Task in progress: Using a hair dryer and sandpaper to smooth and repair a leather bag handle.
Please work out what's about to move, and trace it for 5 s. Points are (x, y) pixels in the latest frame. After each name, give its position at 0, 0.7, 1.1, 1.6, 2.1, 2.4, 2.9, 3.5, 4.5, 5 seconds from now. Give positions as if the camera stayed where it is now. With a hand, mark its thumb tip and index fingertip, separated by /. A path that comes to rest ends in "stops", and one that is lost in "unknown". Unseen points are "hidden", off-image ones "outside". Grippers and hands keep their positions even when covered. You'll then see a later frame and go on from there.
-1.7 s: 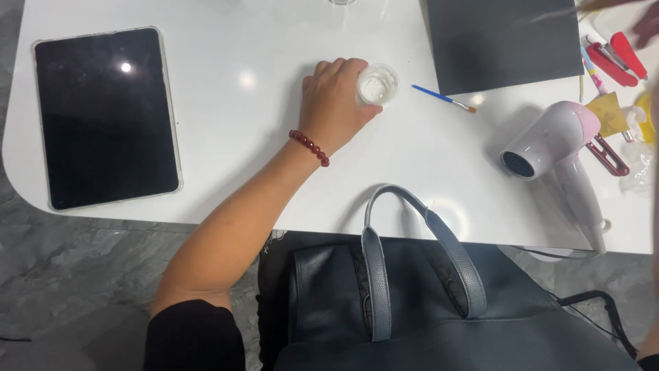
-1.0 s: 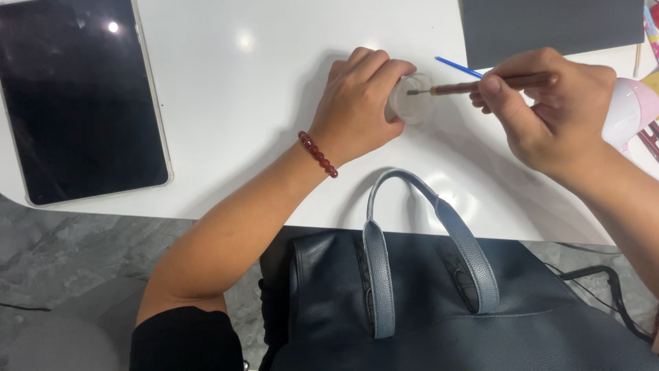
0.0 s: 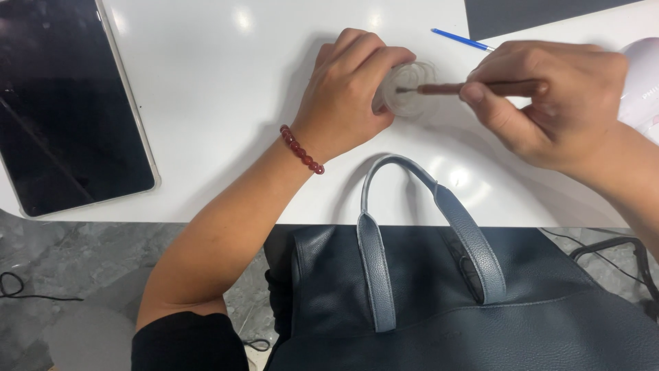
wooden-handled metal spatula: (470, 89) (470, 79) (476, 83) (483, 80) (480, 83) (474, 83) (482, 82) (488, 75) (486, 90) (479, 107)
left hand: (388, 102)/(408, 62) (389, 105)/(403, 63) (390, 104)/(405, 63) (389, 103)/(407, 67) (391, 103)/(409, 67) (390, 102)/(410, 68) (391, 101)/(412, 70) (391, 102)/(413, 70) (404, 107)/(400, 64) (403, 108)/(401, 66)
right hand: (464, 84)/(484, 83) (474, 78)/(486, 74) (475, 74)/(485, 71) (484, 70)/(496, 70) (476, 74)/(490, 73) (476, 73)/(486, 72) (479, 73)/(494, 70) (479, 73)/(493, 67) (492, 90)/(500, 76) (487, 116)/(488, 101)

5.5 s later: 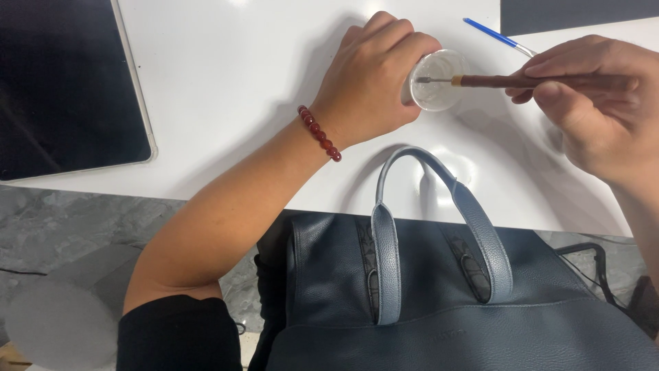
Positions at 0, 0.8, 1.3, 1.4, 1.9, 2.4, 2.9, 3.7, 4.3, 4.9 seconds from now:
wooden-handled metal spatula: (525, 81) (536, 49) (533, 64) (534, 80) (561, 85) (549, 58) (532, 106) (511, 126) (526, 112) (522, 94)
right hand: (542, 84)/(540, 72) (577, 37)/(557, 60) (565, 59)/(559, 59) (553, 74)/(553, 67) (589, 101)/(585, 90) (594, 51)/(576, 70) (554, 110)/(553, 101) (521, 133)/(526, 124) (533, 121)/(541, 111) (532, 90)/(541, 84)

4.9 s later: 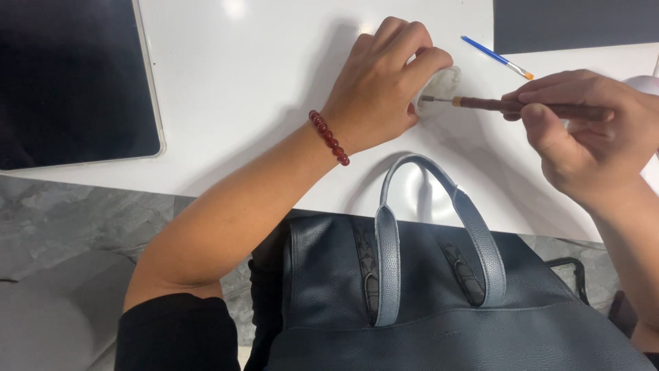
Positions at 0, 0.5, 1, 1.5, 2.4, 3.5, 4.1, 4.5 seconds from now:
wooden-handled metal spatula: (517, 106) (522, 100) (519, 93) (527, 94) (536, 99) (505, 117) (513, 119) (500, 144)
left hand: (416, 95)/(443, 67) (416, 95)/(444, 70) (414, 100)/(446, 68) (413, 101)/(448, 69) (419, 108)/(449, 71) (418, 115)/(443, 73) (423, 114)/(439, 72) (425, 114)/(437, 72)
right hand: (526, 102)/(534, 98) (539, 92)/(535, 93) (529, 90)/(529, 87) (543, 89)/(536, 92) (532, 94)/(539, 95) (514, 106)/(526, 108) (516, 117)/(524, 110) (502, 150)/(506, 142)

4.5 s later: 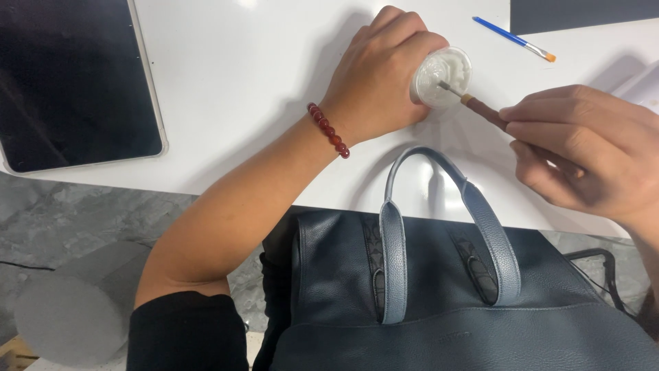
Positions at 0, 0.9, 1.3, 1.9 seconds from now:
wooden-handled metal spatula: (510, 127) (525, 85) (518, 96) (522, 89)
right hand: (513, 133)/(516, 124) (514, 81)/(529, 80) (516, 94)/(527, 86) (520, 88)/(529, 86)

